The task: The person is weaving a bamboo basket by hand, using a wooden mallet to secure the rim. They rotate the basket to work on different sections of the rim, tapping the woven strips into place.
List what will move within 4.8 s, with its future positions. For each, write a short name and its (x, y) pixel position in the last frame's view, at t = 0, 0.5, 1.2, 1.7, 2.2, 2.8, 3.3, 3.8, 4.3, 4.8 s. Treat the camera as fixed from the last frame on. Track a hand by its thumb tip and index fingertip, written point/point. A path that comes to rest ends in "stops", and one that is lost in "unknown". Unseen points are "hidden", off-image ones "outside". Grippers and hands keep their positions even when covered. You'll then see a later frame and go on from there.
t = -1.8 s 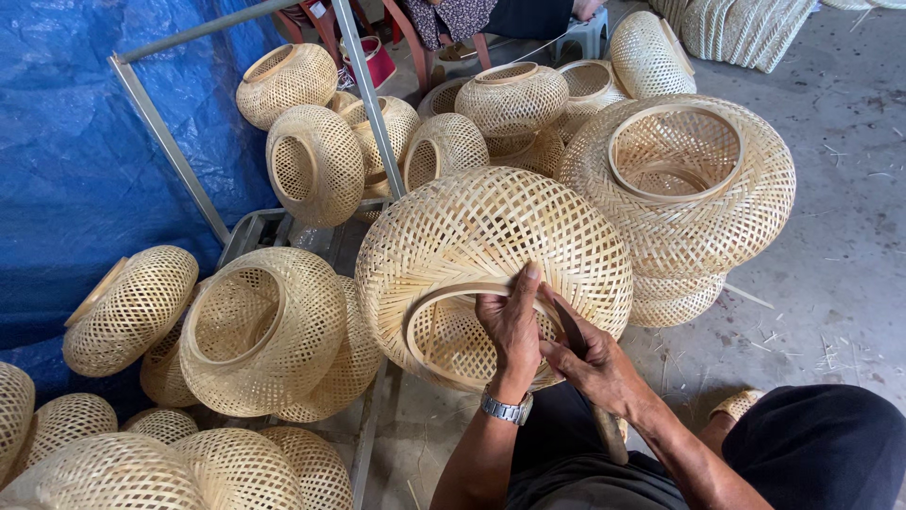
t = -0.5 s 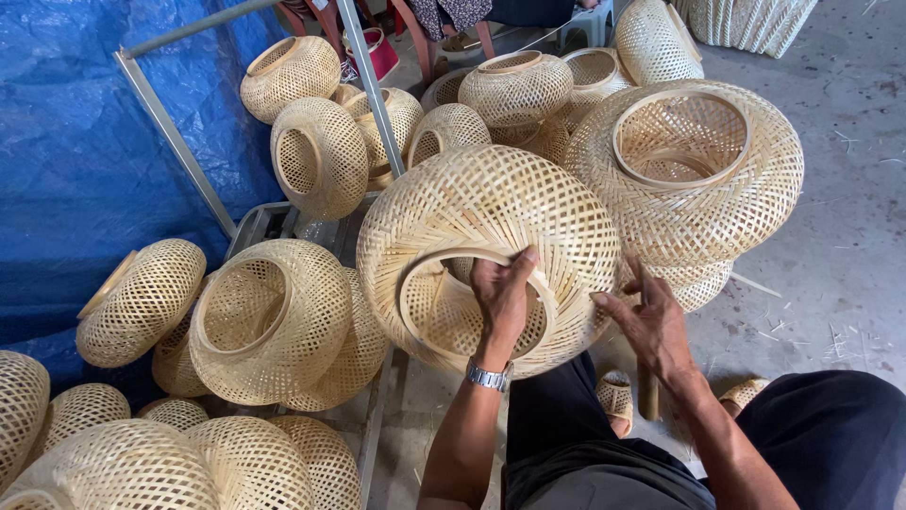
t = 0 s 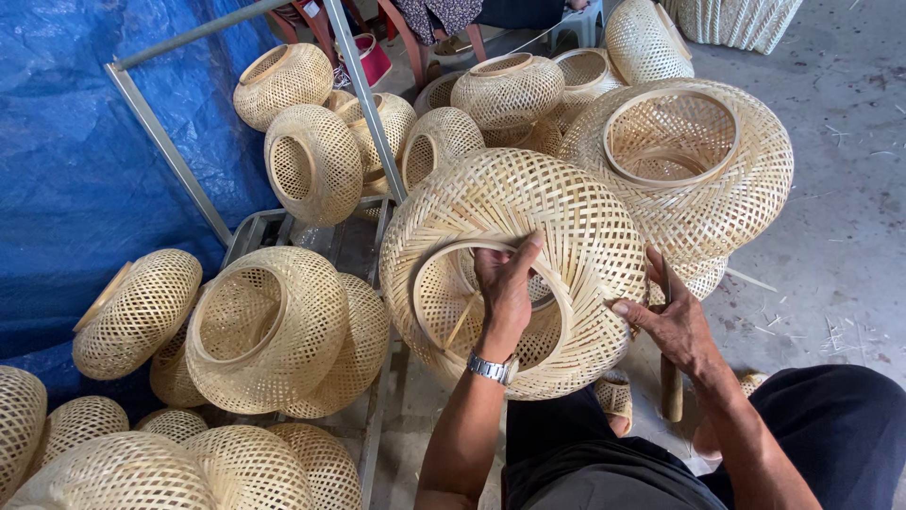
round woven bamboo basket: (511, 272) (503, 274) (506, 266) (503, 269) (504, 273) (520, 267) (523, 268) (537, 265) (530, 269) (528, 268)
knife with wooden handle: (670, 340) (667, 346) (677, 375) (628, 356) (624, 356) (664, 336) (668, 358) (708, 337) (663, 388) (662, 330)
left hand: (534, 240)/(521, 236) (532, 243)/(522, 234) (536, 260)/(537, 256) (543, 270)/(543, 268) (555, 281)/(554, 277) (546, 284)/(546, 286) (545, 284)/(546, 279) (560, 294)/(563, 283) (553, 288)/(553, 281) (555, 292)/(554, 285)
right hand: (618, 307)/(650, 249) (615, 305)/(647, 249) (651, 314)/(639, 311) (593, 321)/(594, 309) (587, 318)/(598, 318) (601, 304)/(582, 306) (600, 307)/(580, 292) (626, 303)/(636, 332) (596, 311)/(593, 343) (608, 312)/(581, 293)

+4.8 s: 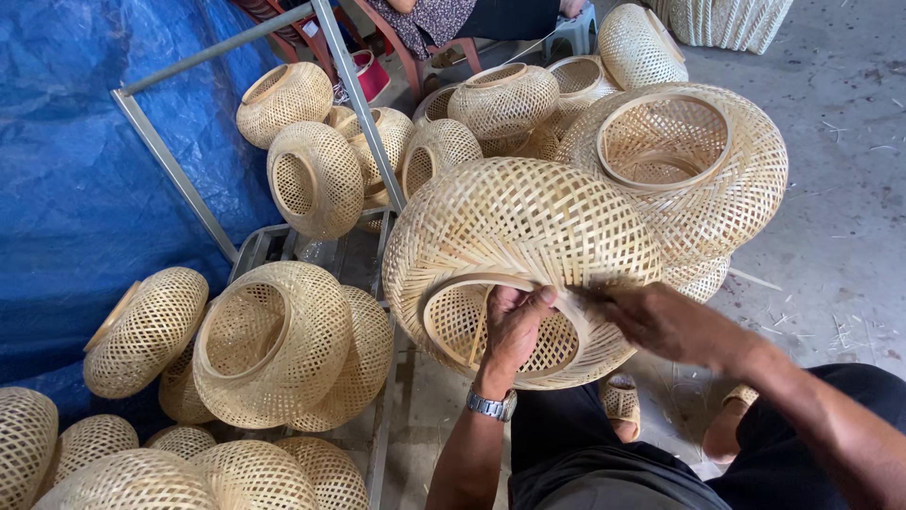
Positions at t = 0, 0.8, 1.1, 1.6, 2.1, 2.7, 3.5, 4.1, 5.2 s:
round woven bamboo basket: (521, 272) (515, 275) (510, 273) (502, 273) (498, 278) (500, 280) (501, 283) (500, 290) (510, 298)
knife with wooden handle: (654, 326) (639, 369) (675, 362) (659, 332) (595, 352) (645, 345) (622, 342) (630, 336) (662, 352)
left hand: (548, 294)/(548, 287) (544, 287)/(546, 286) (536, 277)/(535, 277) (525, 266)/(520, 264) (522, 268)/(519, 265) (530, 276)/(506, 261) (547, 291)/(513, 268) (557, 305)/(511, 276) (565, 353)/(526, 307)
right hand: (600, 311)/(575, 294) (591, 327)/(589, 323) (640, 317)/(641, 309) (605, 295)/(642, 249) (533, 335)/(538, 264) (581, 316)/(574, 274) (574, 324)/(565, 264) (579, 319)/(563, 261) (601, 340)/(578, 268)

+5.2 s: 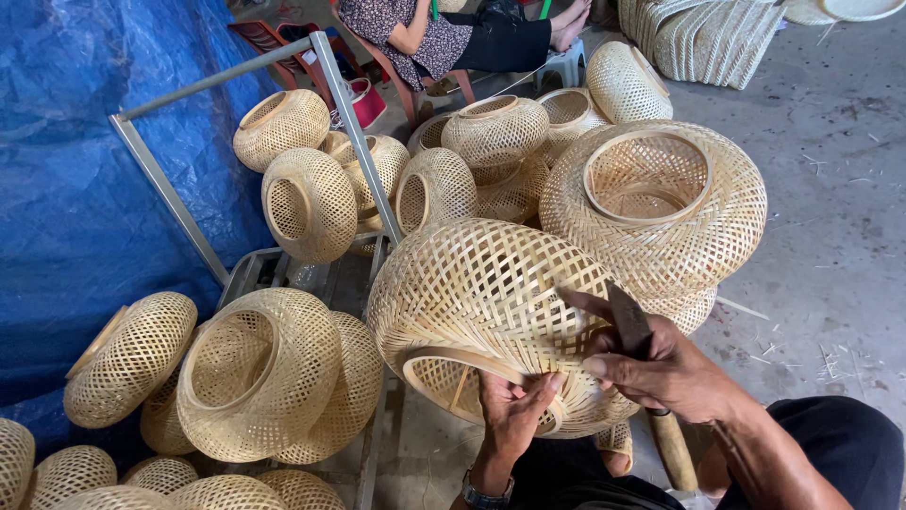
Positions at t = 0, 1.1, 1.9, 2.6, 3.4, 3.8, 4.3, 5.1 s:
round woven bamboo basket: (503, 326) (539, 321) (539, 302) (539, 294) (535, 308) (528, 305) (524, 302) (505, 289)
knife with wooden handle: (651, 385) (682, 307) (702, 343) (708, 337) (709, 333) (703, 331) (703, 322) (675, 351)
left hand: (556, 382)/(517, 334) (509, 341)/(476, 296) (531, 348)/(511, 284) (536, 335)/(522, 266) (547, 329)/(532, 265) (553, 326)/(535, 259) (552, 324)/(536, 257) (527, 308)/(470, 276)
right hand: (592, 371)/(569, 298) (618, 313)/(601, 274) (639, 369)/(606, 322) (649, 370)/(612, 325) (646, 361)/(612, 307) (647, 365)/(620, 304) (639, 346)/(620, 298) (623, 322)/(627, 286)

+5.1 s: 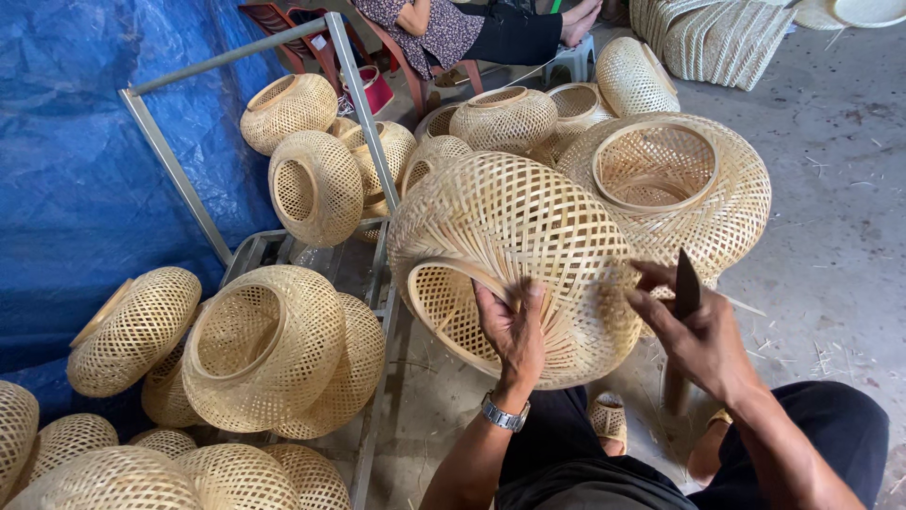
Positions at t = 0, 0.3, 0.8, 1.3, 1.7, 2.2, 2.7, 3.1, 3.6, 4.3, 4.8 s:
round woven bamboo basket: (514, 269) (511, 268) (513, 270) (509, 276) (512, 275) (514, 283) (539, 290) (532, 288) (530, 272) (551, 273) (543, 269)
knife with wooden handle: (681, 333) (626, 380) (606, 395) (623, 389) (618, 399) (691, 328) (660, 275) (660, 281) (712, 311) (695, 308) (690, 313)
left hand: (535, 287)/(479, 256) (533, 293)/(491, 269) (551, 309)/(499, 275) (482, 300)/(546, 305) (554, 321)/(511, 284) (528, 335)/(478, 291) (510, 333)/(497, 273) (515, 334)/(498, 265) (530, 327)/(503, 260) (559, 306)/(537, 257) (569, 294)/(546, 256)
right hand: (630, 304)/(634, 269) (588, 348)/(586, 290) (564, 365)/(563, 298) (586, 359)/(587, 288) (581, 369)/(580, 294) (621, 307)/(611, 274) (612, 304)/(578, 272) (621, 312)/(578, 279) (661, 283)/(664, 255) (630, 331)/(611, 288) (625, 334)/(603, 286)

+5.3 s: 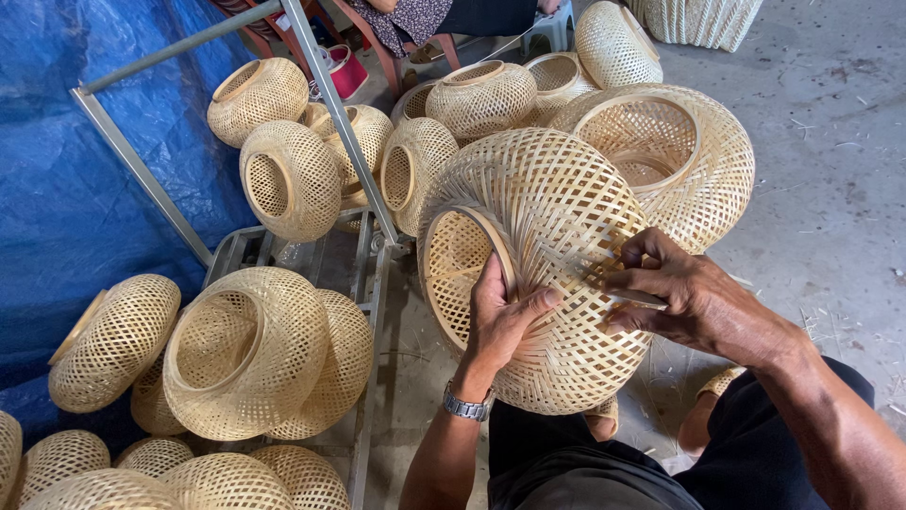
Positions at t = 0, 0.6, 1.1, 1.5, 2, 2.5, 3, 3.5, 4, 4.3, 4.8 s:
knife with wooden handle: (677, 306) (702, 332) (670, 338) (679, 329) (678, 317) (675, 325) (681, 329) (690, 302) (689, 300) (699, 312) (680, 326)
left hand: (551, 296)/(534, 251) (557, 300)/(515, 242) (545, 307)/(472, 257) (544, 305)/(485, 253) (548, 307)/(517, 266) (549, 307)/(521, 274) (496, 313)/(443, 287) (559, 293)/(541, 258) (552, 283)/(542, 273) (541, 272)/(527, 250) (541, 251)/(532, 239)
right hand: (613, 334)/(599, 287) (641, 306)/(666, 250) (609, 326)/(631, 252) (618, 315)/(635, 244) (623, 307)/(641, 240) (615, 318)/(628, 246) (623, 319)/(634, 246) (641, 275)/(643, 228) (647, 264)/(644, 228) (671, 273)/(671, 248) (647, 301)/(644, 253)

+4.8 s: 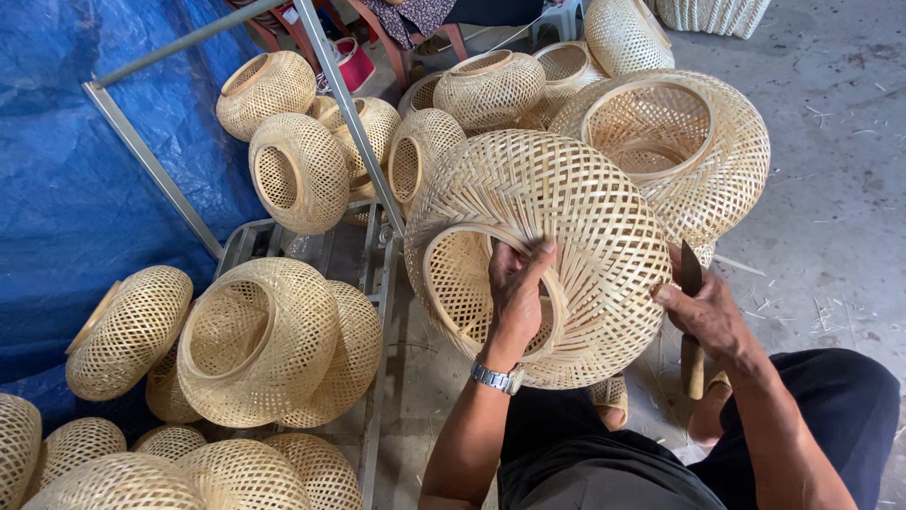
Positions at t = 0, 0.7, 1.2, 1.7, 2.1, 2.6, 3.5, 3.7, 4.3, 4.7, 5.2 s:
round woven bamboo basket: (538, 258) (519, 251) (523, 254) (523, 256) (510, 252) (505, 244) (512, 249) (514, 250) (522, 249) (517, 246) (514, 248)
knife with wooden handle: (691, 320) (683, 299) (678, 309) (701, 355) (695, 404) (695, 372) (636, 351) (640, 351) (654, 342) (653, 342) (641, 353)
left hand: (550, 244)/(541, 232) (538, 257)/(516, 225) (536, 268)/(494, 234) (565, 276)/(554, 257) (524, 249)/(527, 229) (524, 253)/(529, 238) (574, 286)/(563, 269) (578, 285)/(569, 269) (582, 288)/(575, 273) (564, 282)/(559, 271) (547, 274)/(551, 277)
right hand: (657, 294)/(654, 246) (647, 264)/(659, 225) (632, 293)/(644, 229) (687, 303)/(681, 290) (696, 359)/(682, 353) (685, 320)/(665, 322) (607, 329)/(595, 311) (612, 334)/(599, 308) (612, 305)/(596, 295) (620, 317)/(614, 317) (610, 323)/(604, 327)

